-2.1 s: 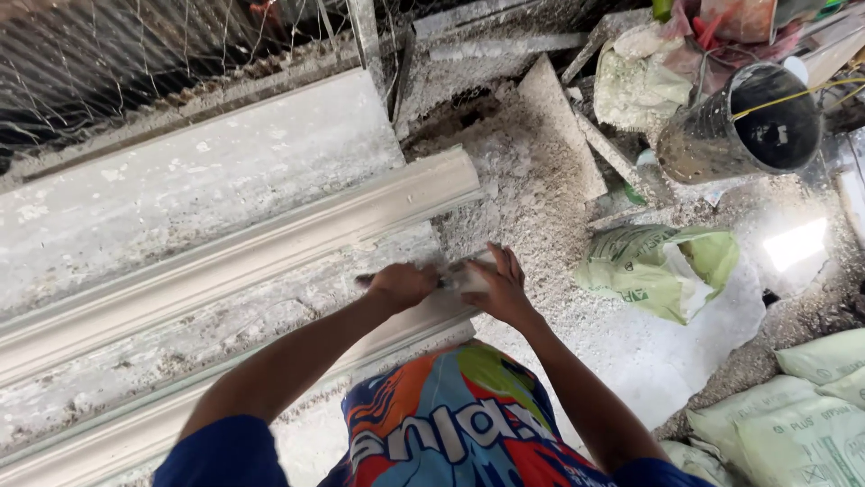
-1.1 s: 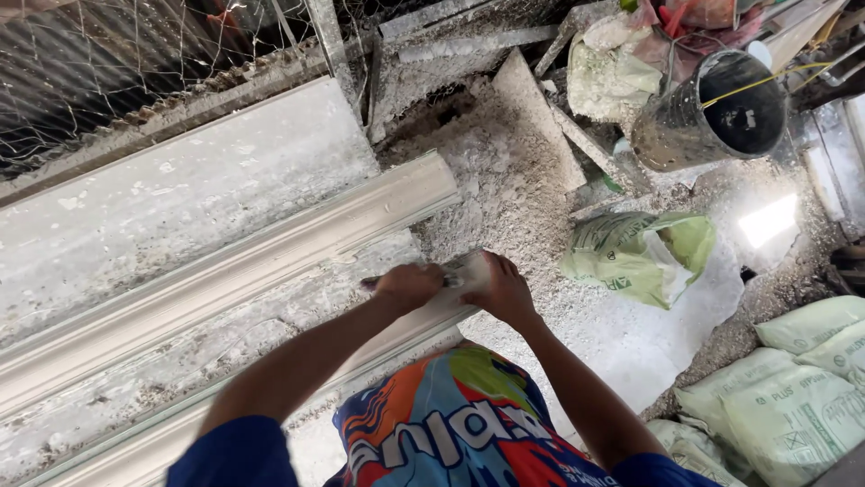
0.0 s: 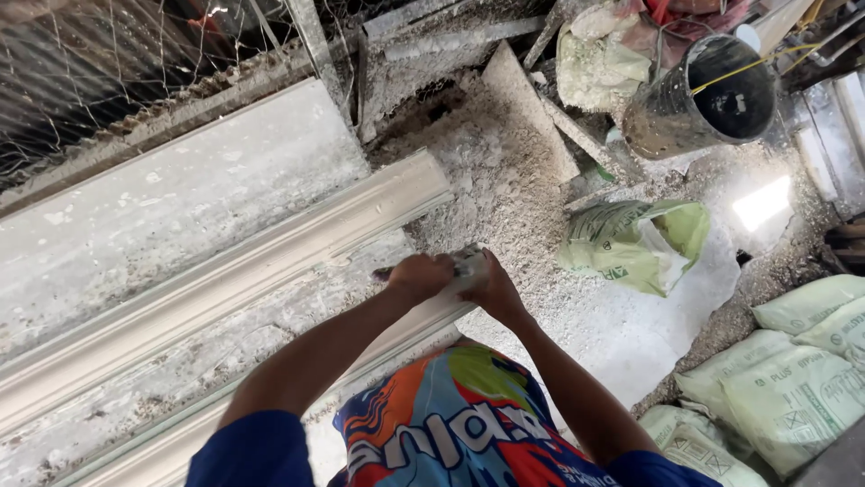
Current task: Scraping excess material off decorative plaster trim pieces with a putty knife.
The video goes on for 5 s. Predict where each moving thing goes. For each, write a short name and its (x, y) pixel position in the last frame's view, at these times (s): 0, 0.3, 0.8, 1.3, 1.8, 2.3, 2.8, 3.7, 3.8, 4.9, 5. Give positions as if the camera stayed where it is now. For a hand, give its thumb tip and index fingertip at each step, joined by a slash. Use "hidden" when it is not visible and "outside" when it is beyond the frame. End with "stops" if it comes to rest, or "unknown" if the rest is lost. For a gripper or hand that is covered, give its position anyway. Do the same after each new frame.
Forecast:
metal putty knife with dark handle: (441, 266) (446, 263) (446, 228) (386, 258) (370, 270) (335, 414) outside outside outside outside outside
left hand: (440, 268)/(441, 264) (444, 263)/(444, 263) (451, 230)/(436, 221) (380, 265)/(372, 267) (370, 284)/(370, 276) (345, 434)/(333, 414) outside outside outside outside outside
right hand: (448, 302)/(478, 250) (448, 299)/(479, 252) (449, 299)/(477, 258) (448, 302)/(474, 260) (450, 282)/(482, 251) (388, 373)/(386, 364) outside outside outside outside outside

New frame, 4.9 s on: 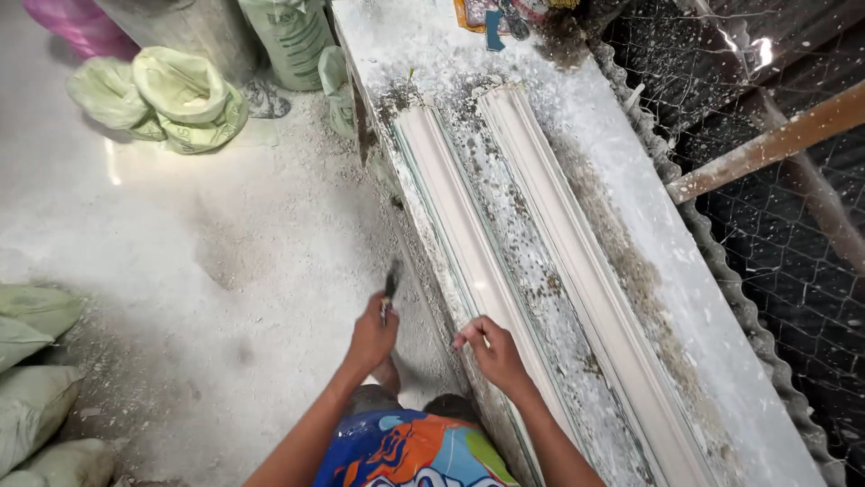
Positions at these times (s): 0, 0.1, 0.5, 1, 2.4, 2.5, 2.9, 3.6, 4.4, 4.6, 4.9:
metal putty knife with dark handle: (389, 289) (378, 264) (378, 253) (402, 153) (403, 140) (406, 143) (403, 140) (405, 181) (415, 181) (408, 163) (399, 148)
left hand: (396, 314)/(389, 294) (383, 297)/(372, 272) (381, 281)/(378, 261) (406, 187)/(399, 162) (409, 167)/(406, 151) (411, 172)/(407, 156) (410, 172)/(405, 152) (418, 205)/(401, 182) (421, 211)/(416, 191) (417, 193)/(409, 175) (411, 184)/(402, 156)
right hand: (467, 329)/(462, 340) (455, 305)/(452, 321) (429, 242)/(426, 248) (423, 186)/(430, 162) (422, 187)/(434, 160) (422, 186)/(434, 160) (422, 187)/(433, 160) stops

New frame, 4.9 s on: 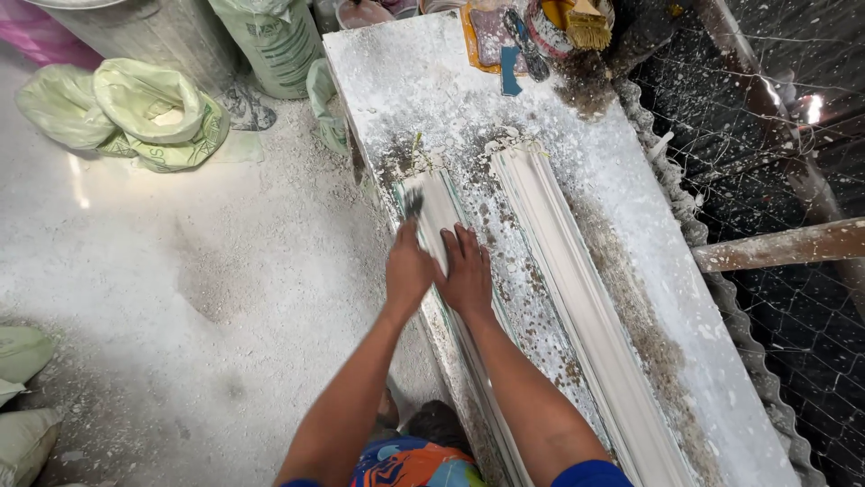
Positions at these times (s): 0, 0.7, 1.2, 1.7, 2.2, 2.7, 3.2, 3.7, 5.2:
metal putty knife with dark handle: (411, 212) (396, 204) (396, 186) (393, 175) (395, 199) (397, 211) (400, 217) (405, 226) (427, 323)
left hand: (425, 256)/(414, 220) (386, 228)/(388, 218) (370, 203)/(380, 182) (356, 154)/(369, 169) (362, 178)/(372, 191) (362, 187)/(372, 203) (368, 192)/(377, 208) (374, 203)/(383, 221) (392, 295)/(404, 316)
right hand: (434, 261)/(445, 230) (443, 251)/(455, 222) (431, 241)/(453, 213) (423, 259)/(457, 255) (416, 273)/(453, 270) (415, 268)/(451, 266) (415, 264)/(452, 264) (418, 269)/(462, 282) (439, 357)/(486, 381)

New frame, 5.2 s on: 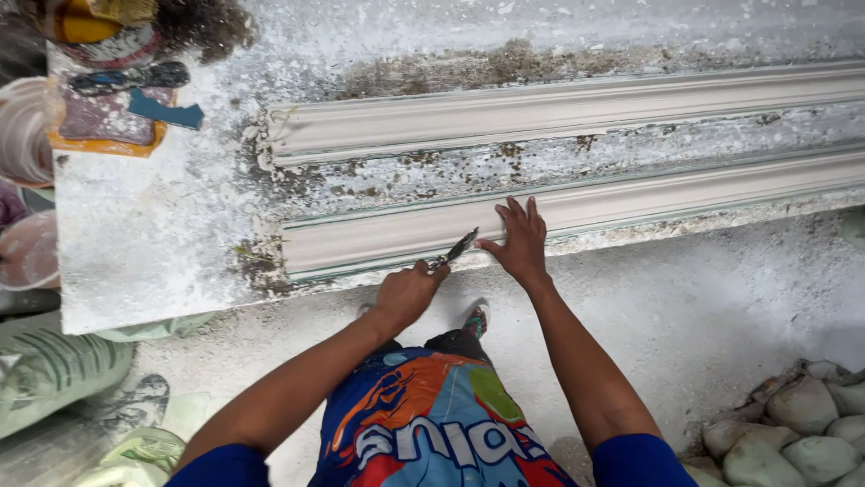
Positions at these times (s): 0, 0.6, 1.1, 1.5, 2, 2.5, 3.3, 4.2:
metal putty knife with dark handle: (453, 253) (472, 245) (492, 248) (490, 248) (505, 244) (528, 240) (561, 237) (598, 226)
left hand: (428, 281)/(444, 272) (452, 272)/(459, 263) (473, 278)/(481, 267) (469, 278)/(479, 267) (485, 275)/(493, 266) (508, 268)/(515, 260) (542, 262)/(551, 255) (582, 252)/(588, 243)
right hand: (475, 244)/(496, 208) (510, 238)/(526, 196) (514, 241)/(529, 197) (515, 242)/(530, 198) (532, 237)/(539, 199) (543, 235)/(557, 198) (576, 229)/(597, 199) (624, 217)/(637, 181)

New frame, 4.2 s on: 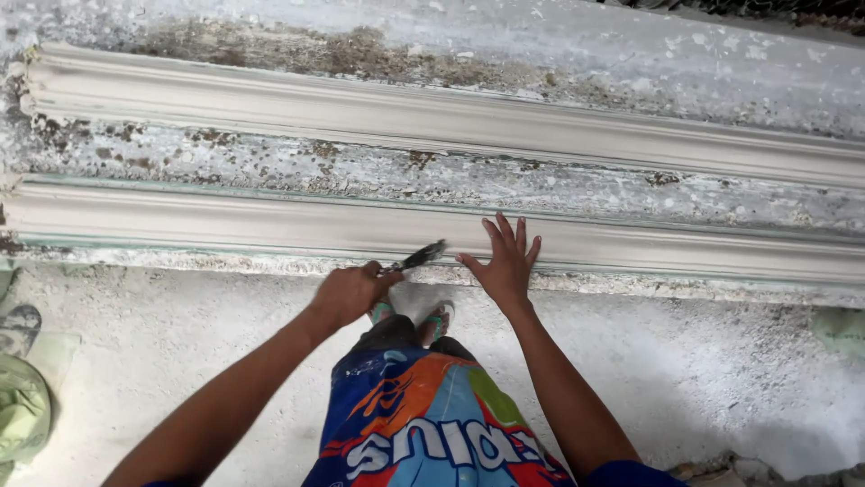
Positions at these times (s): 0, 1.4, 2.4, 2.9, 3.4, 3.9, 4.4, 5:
metal putty knife with dark handle: (414, 260) (477, 254) (499, 261) (514, 260) (550, 265) (549, 264) (587, 267) (593, 276)
left hand: (382, 285)/(400, 276) (444, 277)/(458, 271) (468, 284)/(481, 277) (482, 283)/(495, 279) (519, 288)/(537, 282) (517, 287)/(534, 282) (560, 288)/(572, 282) (575, 297)/(577, 290)
right hand: (458, 257)/(484, 220) (525, 254)/(553, 218) (547, 264)/(568, 223) (573, 262)/(605, 229) (572, 263)/(602, 230) (574, 264)/(602, 230) (623, 267)/(643, 235) (639, 276)/(650, 244)

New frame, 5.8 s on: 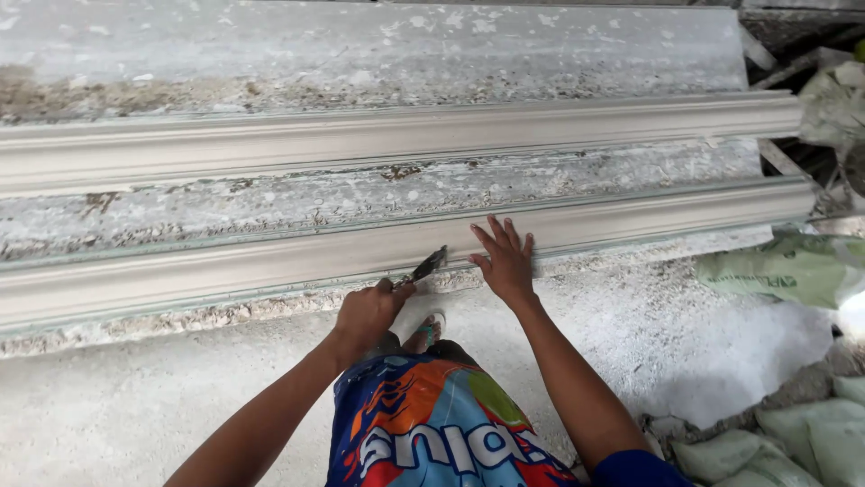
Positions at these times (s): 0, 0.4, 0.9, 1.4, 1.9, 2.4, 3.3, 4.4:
metal putty knife with dark handle: (422, 269) (437, 267) (447, 269) (434, 276) (446, 276) (456, 269) (480, 270) (490, 274)
left hand: (398, 299)/(413, 289) (412, 302)/(430, 286) (420, 296)/(437, 286) (415, 301)/(422, 295) (427, 303)/(435, 294) (437, 295)/(446, 287) (458, 298)/(471, 288) (472, 297)/(478, 291)
right hand: (469, 256)/(471, 226) (475, 254)/(478, 225) (484, 257)/(488, 228) (500, 261)/(500, 233) (503, 260)/(503, 232) (502, 257)/(502, 229) (514, 260)/(521, 229) (555, 263)/(557, 235)

